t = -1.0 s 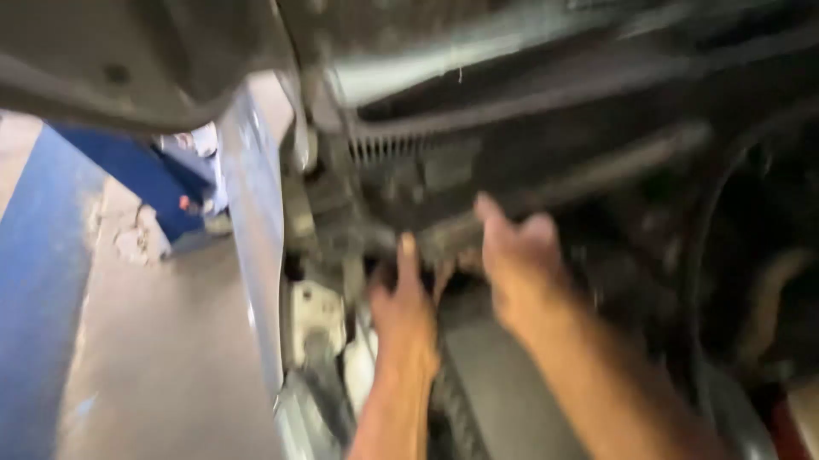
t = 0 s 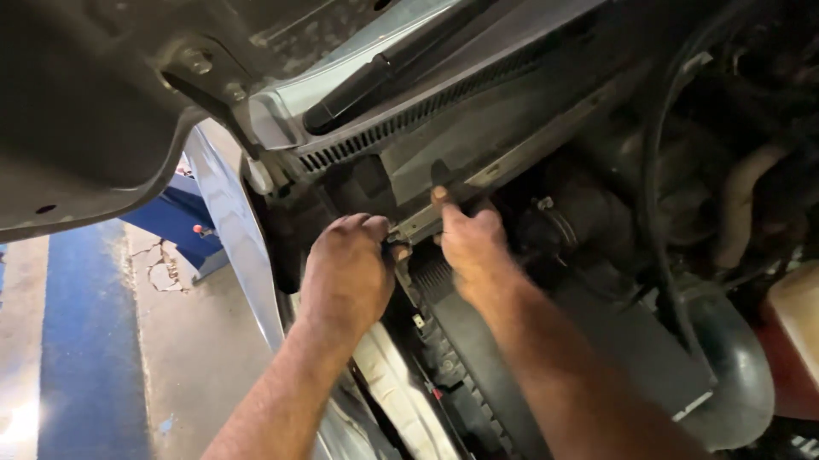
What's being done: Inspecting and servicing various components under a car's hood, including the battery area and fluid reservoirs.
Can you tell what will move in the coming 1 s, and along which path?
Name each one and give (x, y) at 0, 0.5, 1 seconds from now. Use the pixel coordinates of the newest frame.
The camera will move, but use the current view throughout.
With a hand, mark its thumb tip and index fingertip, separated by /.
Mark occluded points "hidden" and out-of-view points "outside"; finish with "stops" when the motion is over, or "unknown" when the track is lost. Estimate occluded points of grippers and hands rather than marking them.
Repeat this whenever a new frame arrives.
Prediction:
black plastic cowl cover panel: (493, 137) (504, 142) (475, 127)
left hand: (399, 251)/(386, 237) (404, 243)/(404, 224) (351, 251)/(325, 214)
right hand: (435, 194)/(437, 194) (458, 161)/(470, 179) (463, 117)/(455, 117)

